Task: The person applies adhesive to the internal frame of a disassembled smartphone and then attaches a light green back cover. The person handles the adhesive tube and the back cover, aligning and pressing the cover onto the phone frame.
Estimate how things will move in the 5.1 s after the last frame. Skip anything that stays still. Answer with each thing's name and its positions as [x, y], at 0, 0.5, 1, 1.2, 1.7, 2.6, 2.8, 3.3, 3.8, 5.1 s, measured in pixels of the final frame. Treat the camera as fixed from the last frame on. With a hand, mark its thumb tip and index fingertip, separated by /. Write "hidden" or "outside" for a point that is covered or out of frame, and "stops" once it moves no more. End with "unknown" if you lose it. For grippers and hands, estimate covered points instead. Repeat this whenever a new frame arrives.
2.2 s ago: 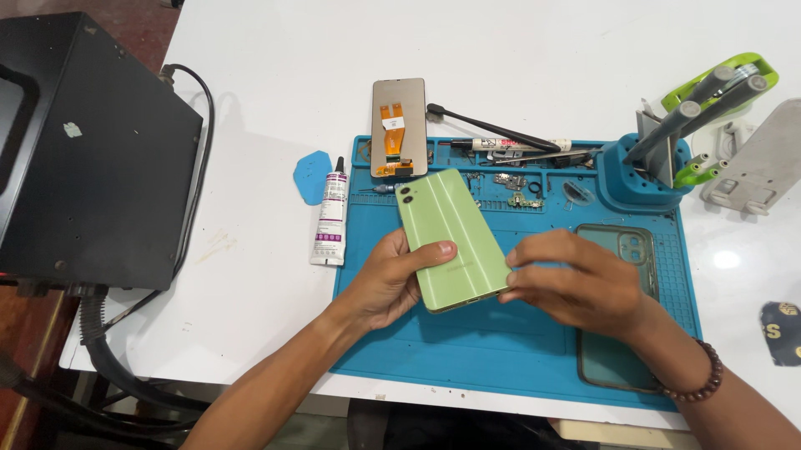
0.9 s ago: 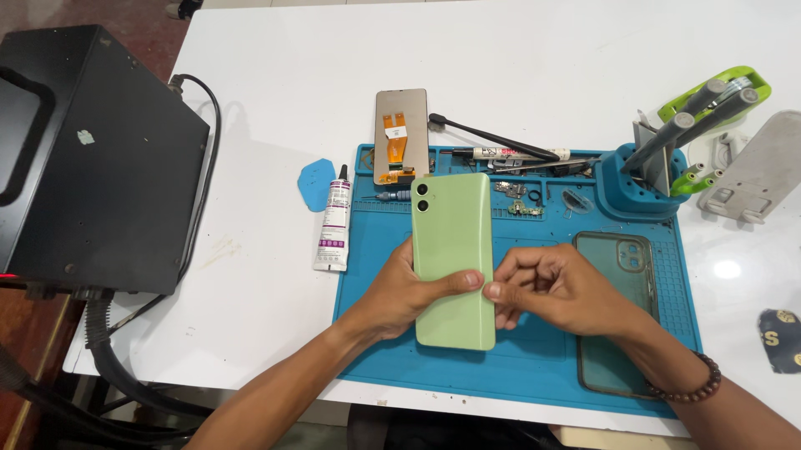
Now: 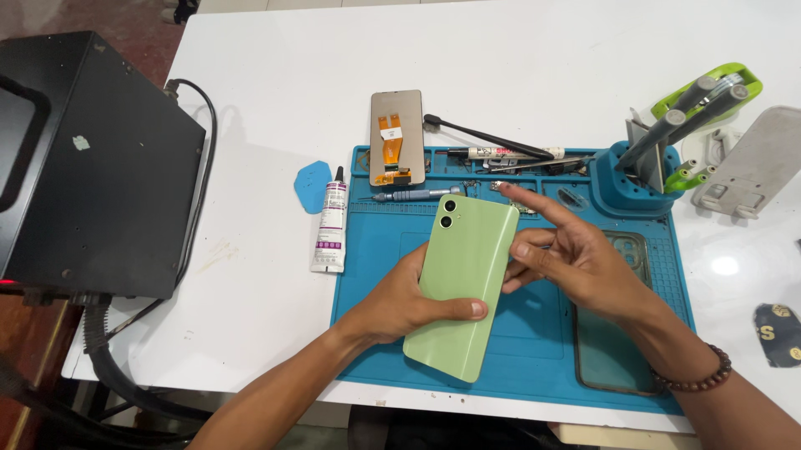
light green smartphone: [462, 288] [458, 294] [460, 295] [460, 297] [469, 306] [469, 315] [474, 304] [473, 299] [465, 287] [462, 291]
left hand: [480, 308]/[483, 249] [478, 304]/[479, 261] [476, 306]/[476, 270] [475, 292]/[480, 283] [474, 279]/[485, 289] [472, 281]/[486, 299] [467, 276]/[483, 284] [469, 290]/[485, 284] [460, 263]/[504, 297] [458, 282]/[480, 305]
right hand: [517, 251]/[500, 193] [527, 233]/[503, 220] [516, 254]/[500, 230] [510, 252]/[496, 230] [500, 255]/[491, 261] [501, 263]/[484, 258] [507, 252]/[493, 253] [506, 254]/[492, 251] [518, 264]/[508, 250] [537, 266]/[518, 247]

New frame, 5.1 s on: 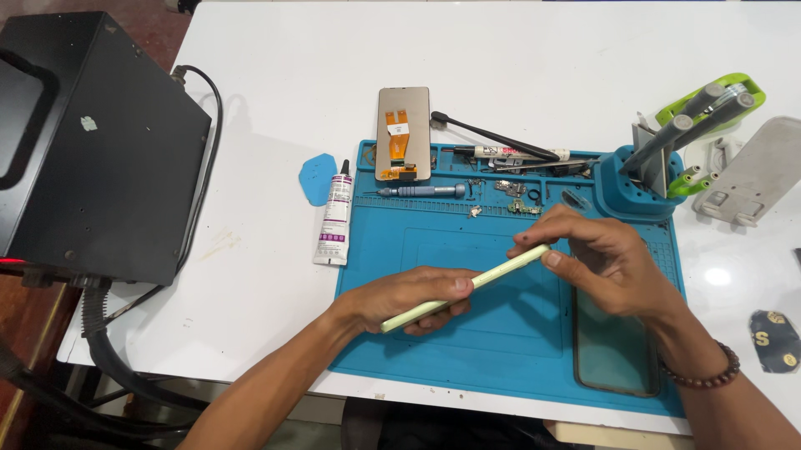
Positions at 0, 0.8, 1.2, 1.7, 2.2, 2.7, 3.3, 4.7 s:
light green smartphone: [467, 288] [491, 248] [453, 236] [459, 288] [460, 302] [456, 298] [455, 300] [451, 285]
left hand: [463, 278]/[483, 302] [444, 253]/[463, 232] [440, 239]/[438, 202] [468, 271]/[457, 217] [475, 284]/[470, 224] [472, 278]/[469, 223] [473, 284]/[469, 227] [484, 304]/[465, 222]
right hand: [543, 265]/[525, 245] [543, 228]/[535, 217] [507, 275]/[509, 262] [505, 280]/[499, 206] [523, 245]/[513, 232] [516, 263]/[502, 223] [523, 236]/[507, 236] [517, 257]/[501, 254]

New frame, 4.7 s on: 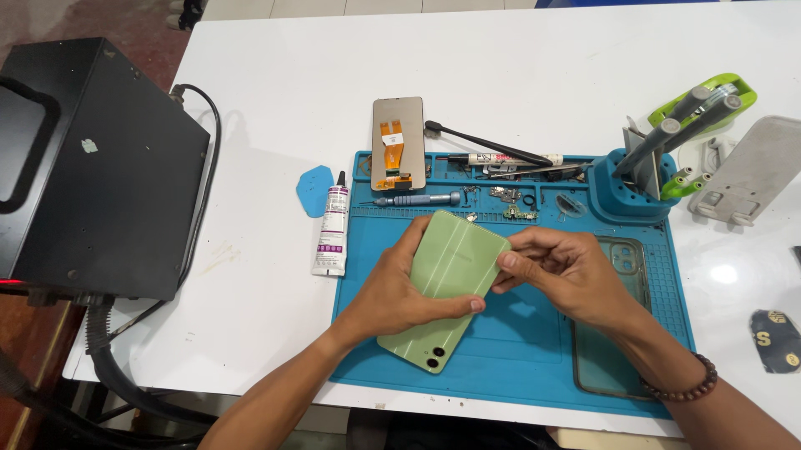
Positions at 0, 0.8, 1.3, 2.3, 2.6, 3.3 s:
light green smartphone: [444, 290] [447, 290] [453, 285] [507, 263] [513, 262] [505, 269]
left hand: [476, 308]/[456, 228] [479, 309]/[459, 225] [484, 304]/[458, 218] [510, 253]/[506, 241] [499, 250]/[509, 236] [500, 260]/[503, 235]
right hand: [509, 261]/[494, 258] [518, 257]/[500, 239] [539, 227]/[507, 220] [533, 264]/[539, 230] [534, 259]/[539, 236] [530, 258]/[530, 236]

